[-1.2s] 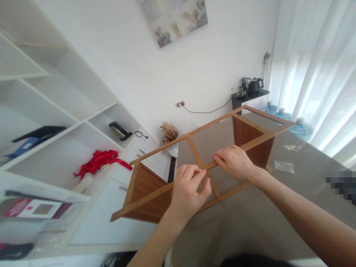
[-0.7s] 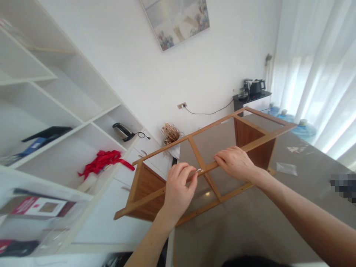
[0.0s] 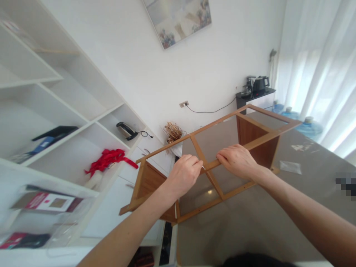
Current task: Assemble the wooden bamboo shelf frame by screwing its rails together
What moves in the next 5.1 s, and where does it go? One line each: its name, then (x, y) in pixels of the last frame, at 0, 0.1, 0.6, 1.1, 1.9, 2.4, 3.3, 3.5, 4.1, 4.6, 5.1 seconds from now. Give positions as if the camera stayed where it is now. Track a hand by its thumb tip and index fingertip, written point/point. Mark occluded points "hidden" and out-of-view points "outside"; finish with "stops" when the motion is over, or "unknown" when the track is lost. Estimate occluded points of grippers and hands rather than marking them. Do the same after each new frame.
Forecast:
wooden bamboo shelf frame: (204, 162) (203, 162) (203, 160) (197, 164) (190, 173) (189, 173) (193, 171) (194, 171) (194, 166) (195, 163) (196, 161)
small metal hex key: (203, 168) (205, 169) (213, 170) (207, 176) (193, 165) (198, 168) (207, 176) (207, 175) (208, 170) (207, 167) (207, 167)
left hand: (201, 167)/(202, 168) (203, 167)/(205, 167) (207, 169)/(212, 170) (190, 174)/(191, 180) (179, 170)/(182, 168) (179, 171)/(183, 168) (184, 173)/(187, 171) (188, 175)/(190, 173) (195, 174)/(197, 168) (198, 171)/(202, 161) (200, 171)/(204, 162)
right hand: (219, 155)/(224, 163) (219, 155)/(224, 163) (220, 156)/(223, 163) (202, 170)/(200, 175) (198, 167)/(208, 167) (199, 169)/(203, 171) (198, 169)/(206, 170) (201, 170)/(207, 172) (212, 171)/(215, 179) (209, 175)/(210, 176) (205, 171)/(215, 177)

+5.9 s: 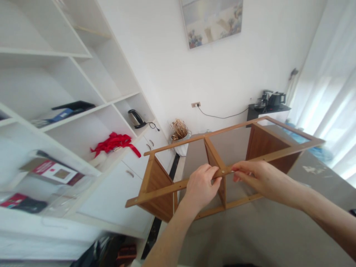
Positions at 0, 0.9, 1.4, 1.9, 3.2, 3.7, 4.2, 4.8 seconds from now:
wooden bamboo shelf frame: (215, 165) (212, 166) (212, 167) (210, 165) (206, 161) (205, 162) (204, 163) (206, 160)
small metal hex key: (229, 172) (222, 171) (222, 171) hidden hidden (199, 131) stops
right hand: (238, 175)/(232, 176) (225, 169)/(226, 174) (223, 169)/(230, 176) (217, 143)/(220, 147) unknown

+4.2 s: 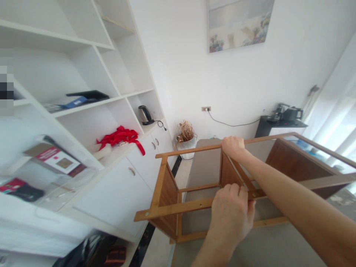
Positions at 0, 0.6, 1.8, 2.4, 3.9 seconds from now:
wooden bamboo shelf frame: (233, 179) (234, 175) (214, 179) (212, 180) (211, 182)
left hand: (252, 204)/(247, 200) (252, 205)/(247, 200) (205, 218)/(190, 209) (205, 217)/(189, 209) (204, 220)/(189, 212)
right hand: (225, 143)/(227, 144) (224, 138)/(226, 141) (161, 153)/(165, 155) (159, 153)/(165, 155) (156, 157)/(160, 156)

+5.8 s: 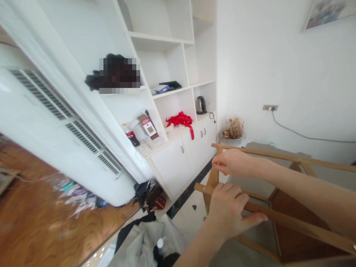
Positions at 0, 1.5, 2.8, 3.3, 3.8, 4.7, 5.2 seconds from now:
wooden bamboo shelf frame: (298, 204) outside (331, 266) (324, 259) (338, 259) (325, 247) (344, 250)
left hand: (269, 223)/(247, 208) (223, 257)/(212, 241) (221, 256)/(212, 240) (214, 247)/(212, 240) (212, 246)/(212, 237) (228, 248)/(224, 245) (237, 247)/(235, 247)
right hand: (217, 166)/(219, 171) (207, 247)/(220, 245) (214, 239)/(217, 239) (221, 240)/(220, 243) (222, 247)/(221, 246) (237, 247)/(235, 247) (252, 264)/(250, 265)

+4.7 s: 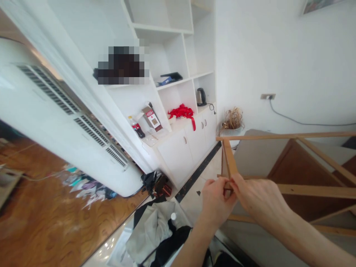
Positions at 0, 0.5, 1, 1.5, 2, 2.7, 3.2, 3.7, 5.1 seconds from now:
wooden bamboo shelf frame: (301, 175) (314, 176) (307, 167) (336, 170) outside outside outside (355, 178) (310, 167)
small metal hex key: hidden hidden hidden (318, 179) outside hidden hidden outside hidden
left hand: (234, 192)/(231, 190) (241, 190)/(239, 191) (245, 196)/(241, 190) (243, 184)/(236, 169) outside outside outside outside/(351, 183) (341, 197)/(320, 191)
right hand: (241, 187)/(239, 188) (252, 195)/(250, 196) unknown

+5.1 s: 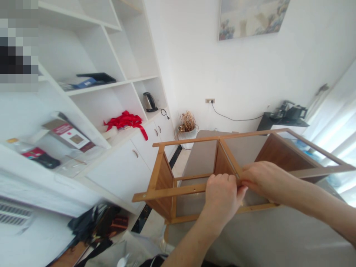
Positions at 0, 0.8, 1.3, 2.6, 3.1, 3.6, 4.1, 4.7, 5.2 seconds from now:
small metal hex key: hidden (245, 181) (238, 174) hidden (245, 173) (253, 178) (245, 181) (238, 172) (251, 189)
left hand: (245, 188)/(234, 187) (246, 187)/(234, 186) (244, 188)/(234, 187) (247, 175)/(252, 180) (241, 175)/(242, 179) (237, 178)/(236, 184) (237, 179)/(235, 185) (237, 179)/(235, 186) (235, 178)/(235, 182)
right hand: (246, 180)/(251, 189) (246, 177)/(253, 184) (247, 180)/(250, 187) (248, 175)/(251, 176) (249, 173)/(250, 179) (248, 178)/(249, 182) (247, 178)/(249, 183) (246, 177)/(256, 188) (255, 183)/(246, 183)

